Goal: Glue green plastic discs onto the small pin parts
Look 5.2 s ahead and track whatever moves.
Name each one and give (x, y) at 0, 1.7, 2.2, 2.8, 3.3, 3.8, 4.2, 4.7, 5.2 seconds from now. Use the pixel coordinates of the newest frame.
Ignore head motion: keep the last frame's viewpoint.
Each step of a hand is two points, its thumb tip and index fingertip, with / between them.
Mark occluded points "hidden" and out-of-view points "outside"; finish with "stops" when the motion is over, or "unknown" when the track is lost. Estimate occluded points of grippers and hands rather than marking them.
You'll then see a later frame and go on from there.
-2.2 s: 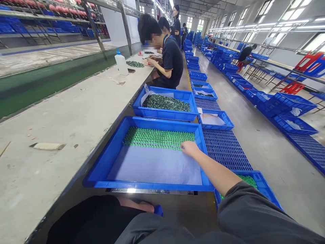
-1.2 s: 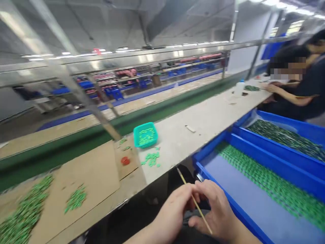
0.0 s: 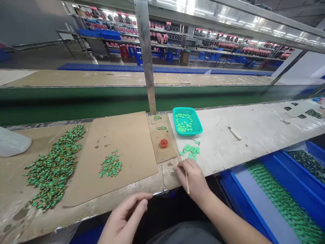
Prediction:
thin wooden glue brush: (187, 181) (174, 133) (174, 133) (196, 155) (190, 171) (191, 171) (197, 155) (175, 132) (174, 132)
right hand: (179, 167)/(178, 171) (165, 137)/(167, 144) (164, 137)/(167, 145) (180, 157)/(176, 158) (177, 166)/(173, 169) (178, 168)/(173, 169) (182, 159)/(178, 160) (164, 137)/(167, 143) (164, 137)/(168, 144)

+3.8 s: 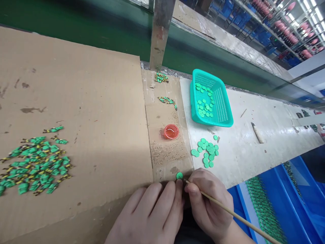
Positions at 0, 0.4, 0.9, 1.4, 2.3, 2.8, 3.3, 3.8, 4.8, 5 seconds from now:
thin wooden glue brush: (233, 213) (260, 192) (208, 120) (202, 119) (230, 120) (204, 113) (204, 112) (202, 113) (255, 139) (220, 132)
left hand: (172, 204)/(179, 191) (175, 203)/(180, 189) (175, 196)/(178, 183) (174, 196)/(179, 183) (177, 199)/(180, 186) (177, 199)/(180, 187) (176, 199)/(180, 184) (177, 198)/(180, 184) (177, 200)/(180, 184) (177, 201)/(180, 185)
right hand: (193, 185)/(188, 193) (207, 174)/(204, 180) (180, 123)/(183, 139) (177, 124)/(184, 140) (190, 127)/(192, 140) (178, 120)/(183, 134) (177, 120)/(183, 135) (177, 120)/(183, 135) (199, 134)/(201, 146) (192, 135)/(195, 147)

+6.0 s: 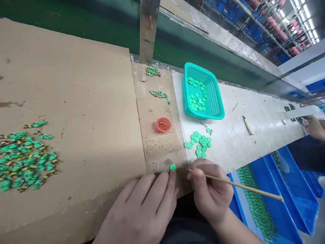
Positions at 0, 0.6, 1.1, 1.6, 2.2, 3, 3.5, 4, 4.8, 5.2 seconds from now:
thin wooden glue brush: (235, 184) (225, 184) (223, 183) (236, 191) (205, 195) (219, 204) (223, 202) (225, 196) (205, 184) (218, 156)
small green and yellow pin part: hidden hidden hidden hidden hidden hidden hidden hidden (173, 181) (179, 164)
left hand: (169, 194)/(173, 181) (169, 193)/(173, 180) (169, 193)/(173, 180) (170, 194)/(173, 181) (173, 196)/(175, 187) outside unknown
right hand: (194, 171)/(193, 179) (186, 171)/(185, 179) (186, 172)/(184, 179) (192, 174)/(189, 176) (181, 178)/(173, 183) (204, 207)/(198, 202) (206, 201)/(202, 197) (203, 181)/(199, 183) (204, 170)/(190, 163) (213, 158)/(226, 151)

